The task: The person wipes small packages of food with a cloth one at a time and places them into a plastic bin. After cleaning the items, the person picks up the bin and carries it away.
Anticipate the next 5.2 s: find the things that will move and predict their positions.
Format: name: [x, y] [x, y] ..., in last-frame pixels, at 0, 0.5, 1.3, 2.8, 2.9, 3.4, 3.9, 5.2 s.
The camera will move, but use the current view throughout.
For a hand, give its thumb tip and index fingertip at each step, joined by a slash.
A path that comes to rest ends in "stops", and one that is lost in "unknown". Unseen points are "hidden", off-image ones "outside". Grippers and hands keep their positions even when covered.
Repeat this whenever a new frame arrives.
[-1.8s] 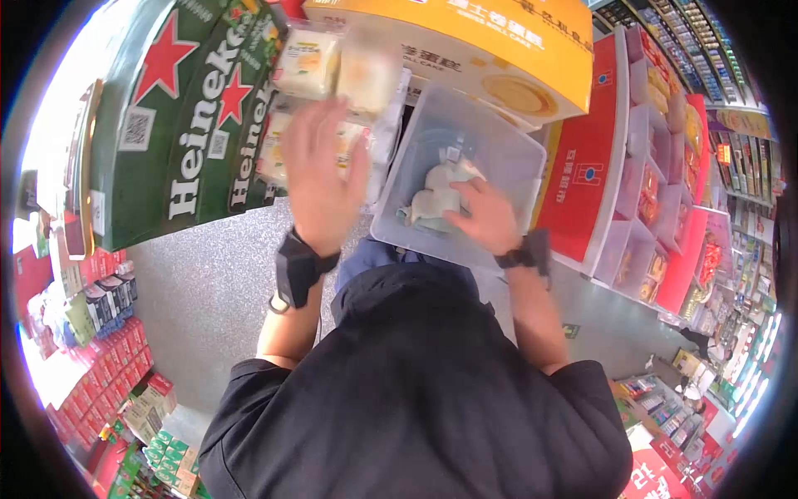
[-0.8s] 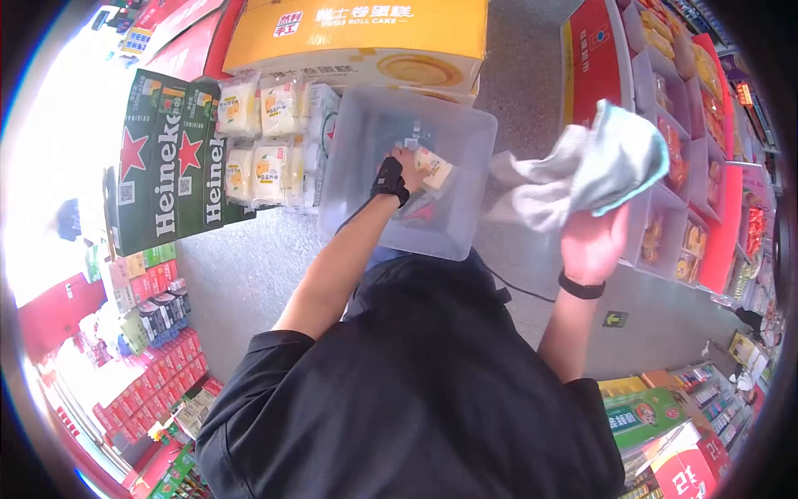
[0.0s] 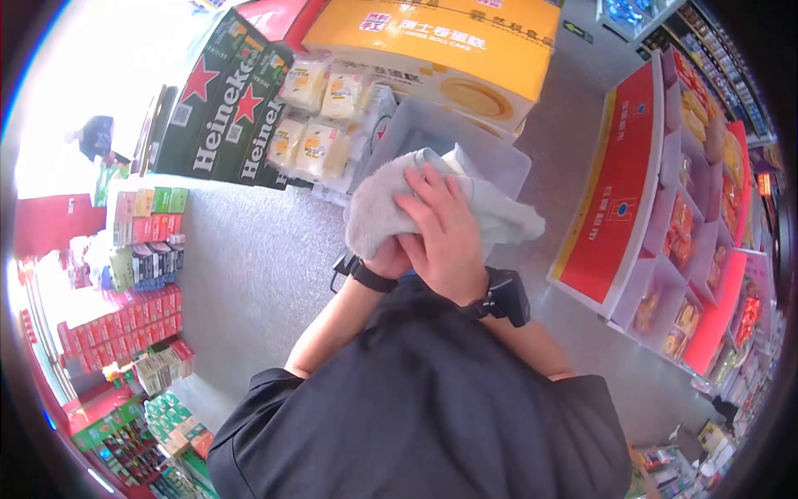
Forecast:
gray cloth with teal edge: [418, 193] [403, 167] [428, 131] [433, 141] [433, 146] [425, 146] [432, 126] [446, 130]
wrapped white cake package: [435, 202] [397, 221] [395, 163] [404, 176] [412, 176] [397, 165] [412, 188] [407, 176]
left hand: [371, 203]/[408, 175] [366, 195]/[400, 174] [388, 179]/[400, 150] [410, 183]/[414, 148] [423, 187]/[421, 155] [406, 180]/[410, 161] [405, 173]/[414, 163] [403, 161]/[402, 139]
right hand: [404, 232]/[401, 196] [410, 193]/[417, 152] [422, 172]/[409, 143] [412, 187]/[432, 155] [419, 184]/[429, 154] [413, 185]/[425, 167] [458, 156]/[428, 146] [460, 152]/[428, 140]

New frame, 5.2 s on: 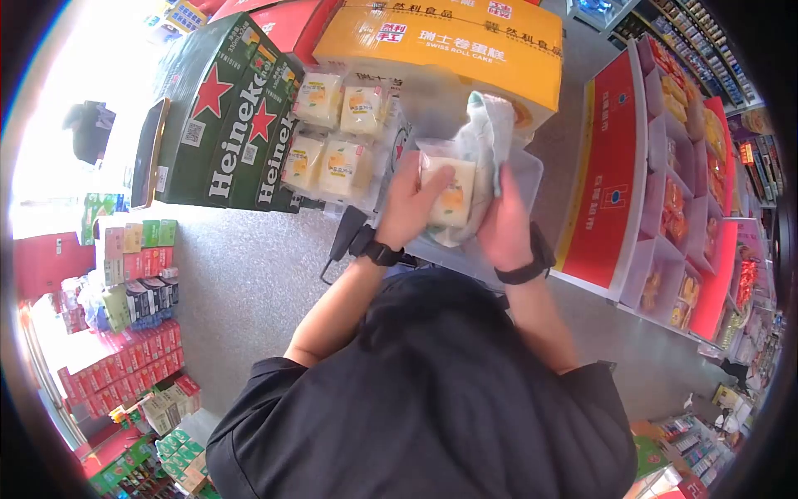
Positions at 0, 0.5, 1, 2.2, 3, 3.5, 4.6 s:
gray cloth with teal edge: [487, 143] [440, 124] [481, 164] [417, 151] [475, 134] [466, 194] [444, 217]
wrapped white cake package: [449, 190] [436, 173] [423, 180] [419, 193] [452, 205] [425, 179] [405, 160]
left hand: [447, 176]/[438, 153] [448, 167]/[419, 131] [423, 148]/[407, 124] [409, 159]/[437, 147] [440, 161]/[458, 158] [406, 144]/[404, 145] [357, 137]/[397, 125]
right hand: [505, 165]/[468, 153] [465, 153]/[435, 146] [501, 186]/[471, 170] [423, 179]/[438, 139] [471, 170]/[453, 152] [502, 196]/[477, 179] [465, 216]/[460, 201]

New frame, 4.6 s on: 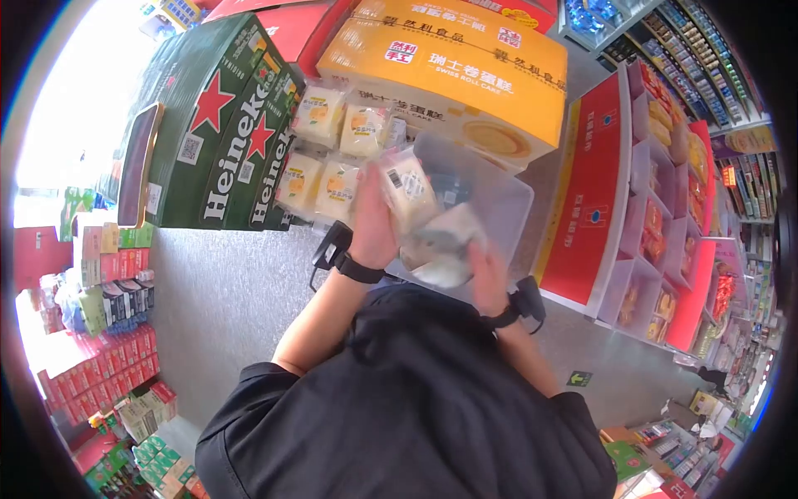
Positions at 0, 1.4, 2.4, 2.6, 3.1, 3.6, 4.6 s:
gray cloth with teal edge: [443, 247] [398, 238] [447, 220] [478, 205] [431, 168] [399, 217] [433, 171]
wrapped white cake package: [407, 187] [365, 120] [355, 130] stops
left hand: [365, 165]/[403, 153] [348, 157]/[349, 136] [443, 243]/[443, 202] [474, 243]/[476, 196] [427, 289]/[433, 278] [430, 282]/[418, 275] [429, 288]/[418, 277]
right hand: [465, 249]/[460, 232] [367, 122]/[395, 114] [450, 232]/[451, 213] [474, 224]/[484, 211] [419, 191]/[427, 168] [402, 240]/[396, 227] [442, 197]/[429, 176]

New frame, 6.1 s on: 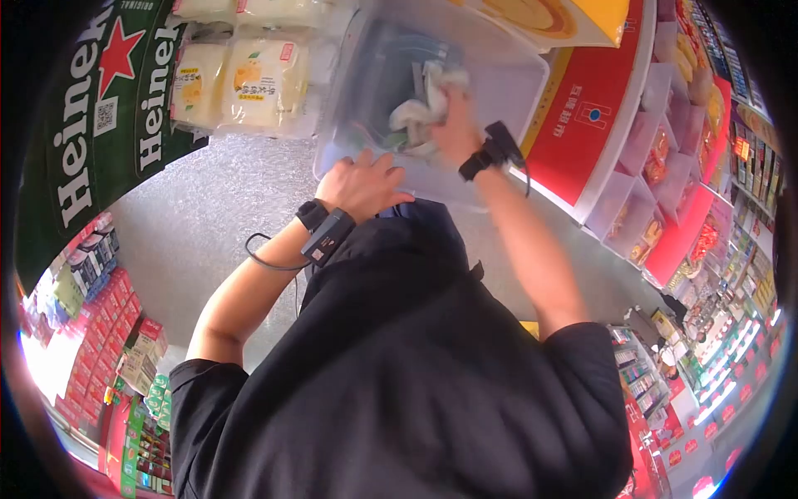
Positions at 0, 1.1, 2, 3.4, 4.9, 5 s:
gray cloth with teal edge: [424, 106] [408, 113] [379, 122] [397, 42] [375, 58] [358, 110]
right hand: [428, 122]/[437, 91] [423, 144]/[421, 119] [377, 135]/[370, 118] [403, 70]/[389, 62] [355, 78]/[368, 52] [353, 136]/[348, 100]

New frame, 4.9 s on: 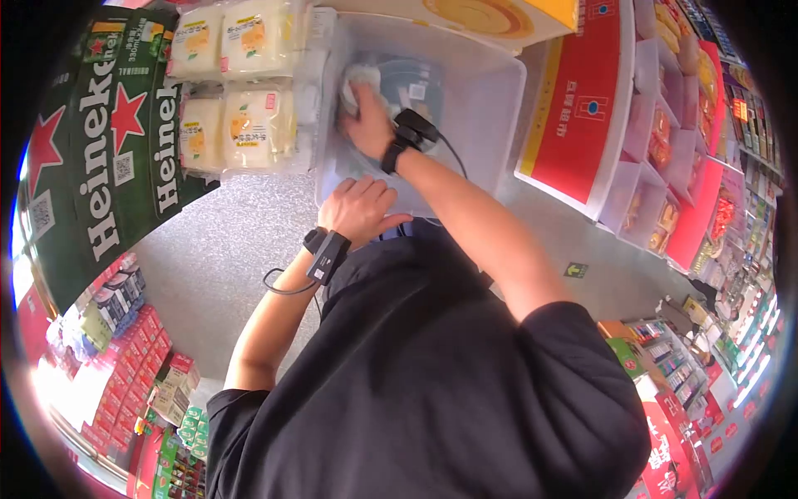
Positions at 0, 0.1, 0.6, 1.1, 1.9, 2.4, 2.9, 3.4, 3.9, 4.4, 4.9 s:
gray cloth with teal edge: [359, 90] [352, 141] [359, 62] [353, 154] [394, 168] [418, 178] [434, 183] [534, 82] [432, 168] [396, 75] [397, 57]
left hand: [405, 218]/[385, 202] [409, 215]/[388, 200] [403, 218]/[389, 209] [401, 216]/[394, 169] [403, 215]/[390, 160] [400, 216]/[397, 165] [399, 214]/[383, 190] [403, 212]/[377, 200] stops
right hand: [344, 111]/[352, 85] [351, 165]/[341, 132] [343, 91]/[344, 64] [377, 190]/[361, 187] [351, 181]/[346, 162] [424, 200]/[424, 182] [451, 202]/[454, 190] [489, 91]/[490, 85] [440, 185]/[441, 175] [397, 62]/[405, 62] [408, 50]/[411, 33]

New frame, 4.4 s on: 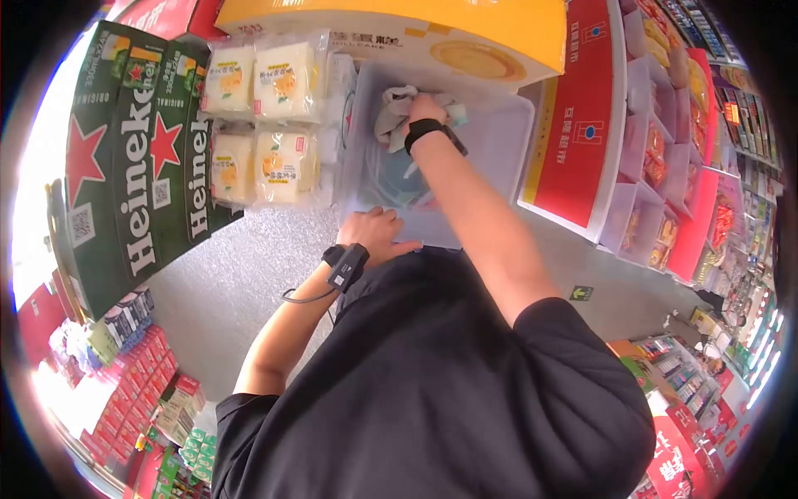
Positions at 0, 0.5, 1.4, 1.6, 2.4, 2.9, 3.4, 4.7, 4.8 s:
gray cloth with teal edge: [404, 115] [406, 101] [460, 129] [437, 194] outside outside outside hidden hidden
left hand: [416, 247]/[391, 233] [413, 241]/[390, 229] [418, 245]/[392, 231] [416, 245]/[392, 231] [418, 250]/[396, 235] [418, 249]/[394, 232] [417, 248]/[396, 228] [285, 223]/[268, 201] [293, 232]/[278, 212]
right hand: [405, 102]/[412, 102] [416, 95]/[418, 78] [465, 137]/[474, 127] [445, 193]/[456, 182] outside outside [430, 33]/[427, 23] [292, 184]/[309, 133] [304, 200]/[318, 147]

